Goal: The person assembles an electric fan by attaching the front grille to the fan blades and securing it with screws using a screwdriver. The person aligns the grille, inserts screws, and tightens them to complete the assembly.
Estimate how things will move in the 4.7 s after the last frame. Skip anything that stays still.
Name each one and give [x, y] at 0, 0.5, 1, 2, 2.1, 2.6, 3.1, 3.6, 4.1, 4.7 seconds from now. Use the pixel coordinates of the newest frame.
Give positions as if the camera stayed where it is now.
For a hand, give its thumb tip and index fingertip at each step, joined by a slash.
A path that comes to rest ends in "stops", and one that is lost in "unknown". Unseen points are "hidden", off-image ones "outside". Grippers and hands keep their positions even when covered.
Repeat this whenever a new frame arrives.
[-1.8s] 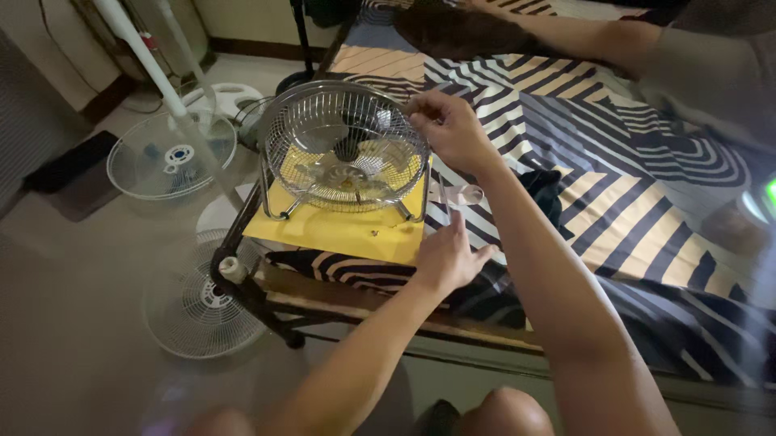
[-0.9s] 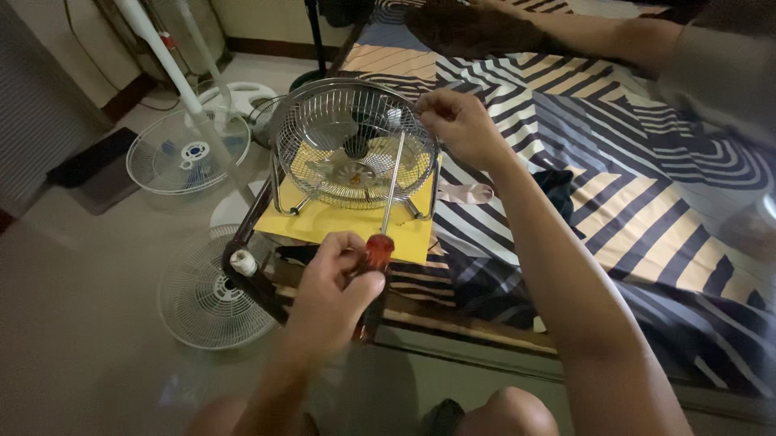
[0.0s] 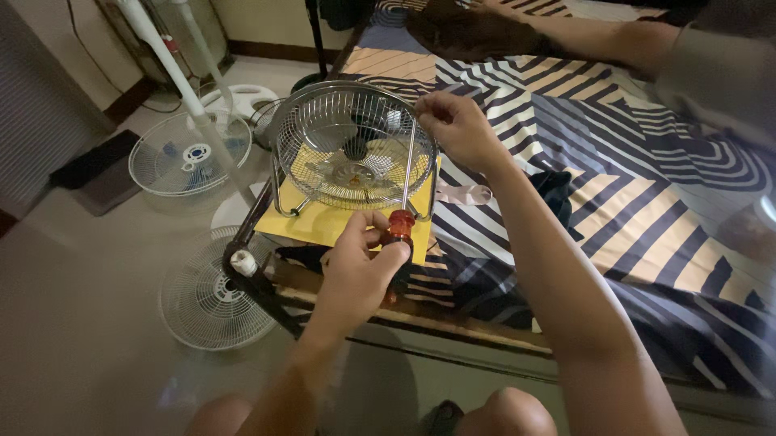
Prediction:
left hand: [402, 245]/[393, 228] [418, 255]/[397, 236] [419, 251]/[398, 233] [418, 248]/[399, 231] [414, 251]/[395, 233] [386, 228]/[403, 238] [396, 225]/[415, 231] [386, 206]/[414, 227] [400, 216]/[413, 227] [399, 225]/[420, 239]

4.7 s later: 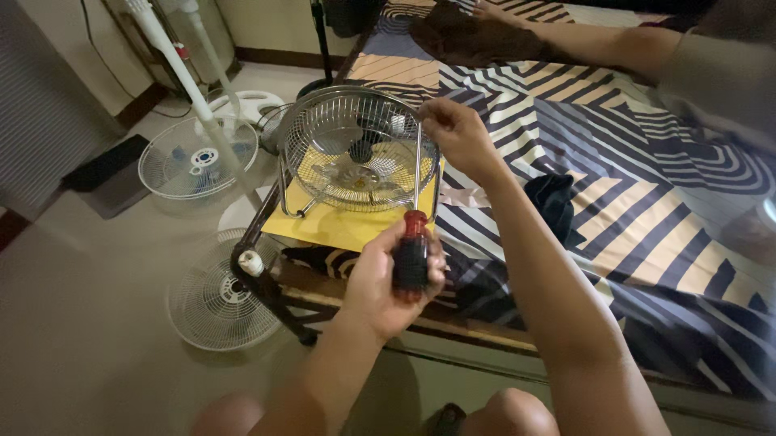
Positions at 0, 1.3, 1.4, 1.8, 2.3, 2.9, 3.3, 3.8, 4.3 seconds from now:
left hand: [402, 225]/[422, 239] [399, 213]/[420, 228] [395, 203]/[414, 222] [407, 206]/[424, 224] [417, 208]/[432, 228] [396, 216]/[426, 230] [411, 210]/[423, 224] [413, 202]/[425, 220] [408, 200]/[427, 222]

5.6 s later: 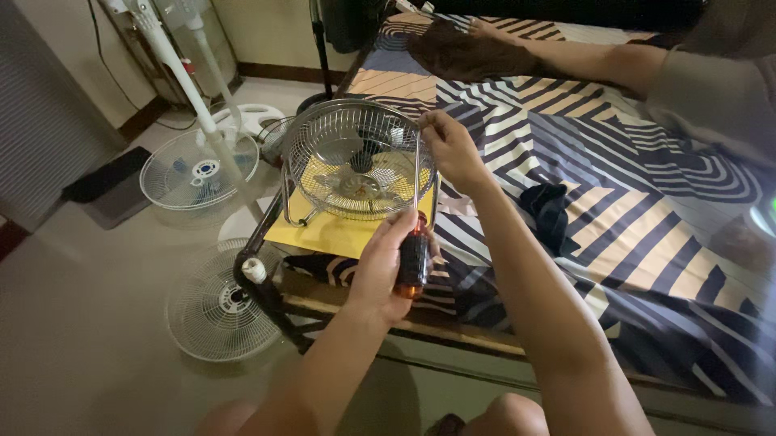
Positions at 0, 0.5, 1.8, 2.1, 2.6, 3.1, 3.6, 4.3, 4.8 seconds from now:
red and black screwdriver: [416, 219] [412, 220] [423, 269] [448, 263] [471, 213] [448, 240] stops
small metal screw: hidden hidden hidden hidden hidden [402, 241] [385, 241] [359, 240] [351, 236]
left hand: [407, 208]/[416, 220] [402, 218]/[423, 231] [424, 277]/[428, 286] [445, 293]/[439, 255] [466, 252]/[472, 239] [458, 315]/[457, 276] [365, 253]/[362, 243] [352, 241]/[359, 240] [343, 241]/[350, 234]
right hand: [424, 129]/[417, 127] [425, 132]/[416, 129] [432, 139]/[424, 134] [454, 149]/[452, 143] [415, 228]/[420, 225] [410, 236]/[411, 227] [404, 237]/[408, 232] [362, 242]/[367, 239] [350, 240]/[353, 232]

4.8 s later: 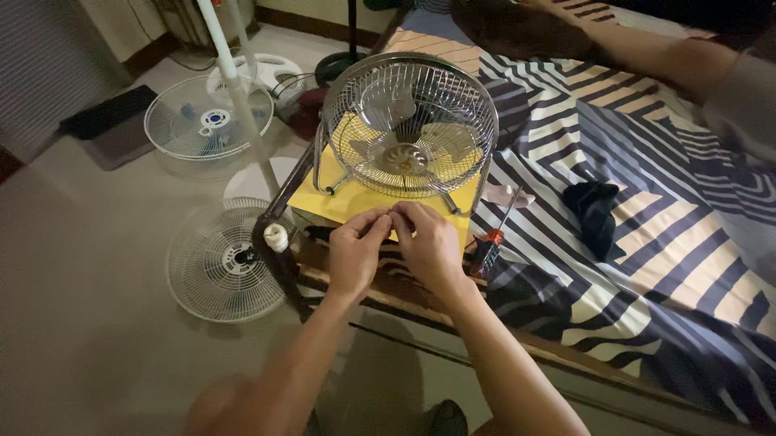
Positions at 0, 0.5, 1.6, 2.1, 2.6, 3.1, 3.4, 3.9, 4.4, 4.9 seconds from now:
small metal screw: [390, 212] [380, 212] hidden [345, 75] [350, 73] [347, 73] [345, 72] [348, 74] stops
left hand: [384, 217]/[390, 210] [371, 214]/[377, 210] [324, 100]/[325, 103] [340, 77]/[337, 75] [345, 75]/[345, 70] [343, 75]/[337, 69] [344, 79]/[340, 72] [344, 82]/[343, 71] [347, 80]/[345, 73] [350, 81]/[348, 78]
right hand: [394, 217]/[397, 209] [386, 222]/[380, 210] [434, 192]/[442, 175] [438, 189]/[441, 183] [436, 191]/[443, 181] [436, 190]/[444, 183] [437, 190]/[444, 185] [436, 190]/[443, 185] [436, 189]/[455, 177] [438, 188]/[457, 175]

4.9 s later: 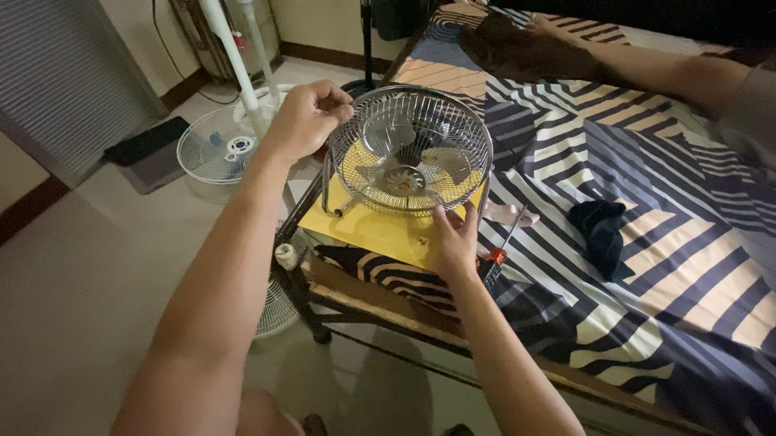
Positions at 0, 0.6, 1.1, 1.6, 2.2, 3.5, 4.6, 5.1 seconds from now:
small metal screw: [354, 104] [352, 110] [356, 115] [354, 113] [355, 110] hidden [359, 165] hidden
left hand: [351, 112]/[349, 109] [350, 117]/[352, 111] [354, 124]/[352, 115] [350, 121]/[348, 112] [351, 117]/[350, 115] [328, 172]/[331, 168] [350, 176]/[358, 175] [351, 117]/[349, 116]
right hand: [439, 209]/[459, 196] [440, 211]/[458, 198] [433, 209]/[458, 200] [433, 206]/[452, 195] [433, 217]/[443, 211] [414, 226]/[416, 225] [354, 99]/[342, 91] [350, 104]/[337, 99]

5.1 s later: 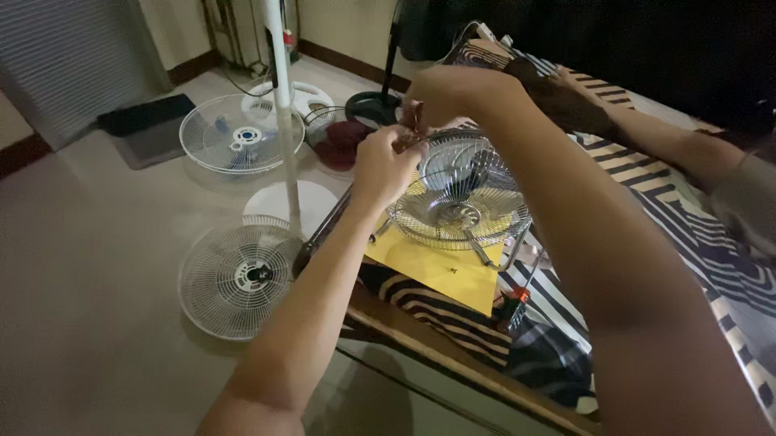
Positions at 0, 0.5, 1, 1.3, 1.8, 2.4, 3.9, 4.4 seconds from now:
red and black screwdriver: [524, 292] [524, 292] [524, 292] [524, 292] [524, 292] [506, 304] [379, 245] [382, 244]
left hand: [421, 148]/[415, 145] [421, 141]/[413, 141] [419, 141]/[413, 141] [418, 141]/[414, 140] [507, 276]/[499, 271] [513, 316]/[503, 296] [370, 273]/[382, 249] [362, 264]/[388, 255]

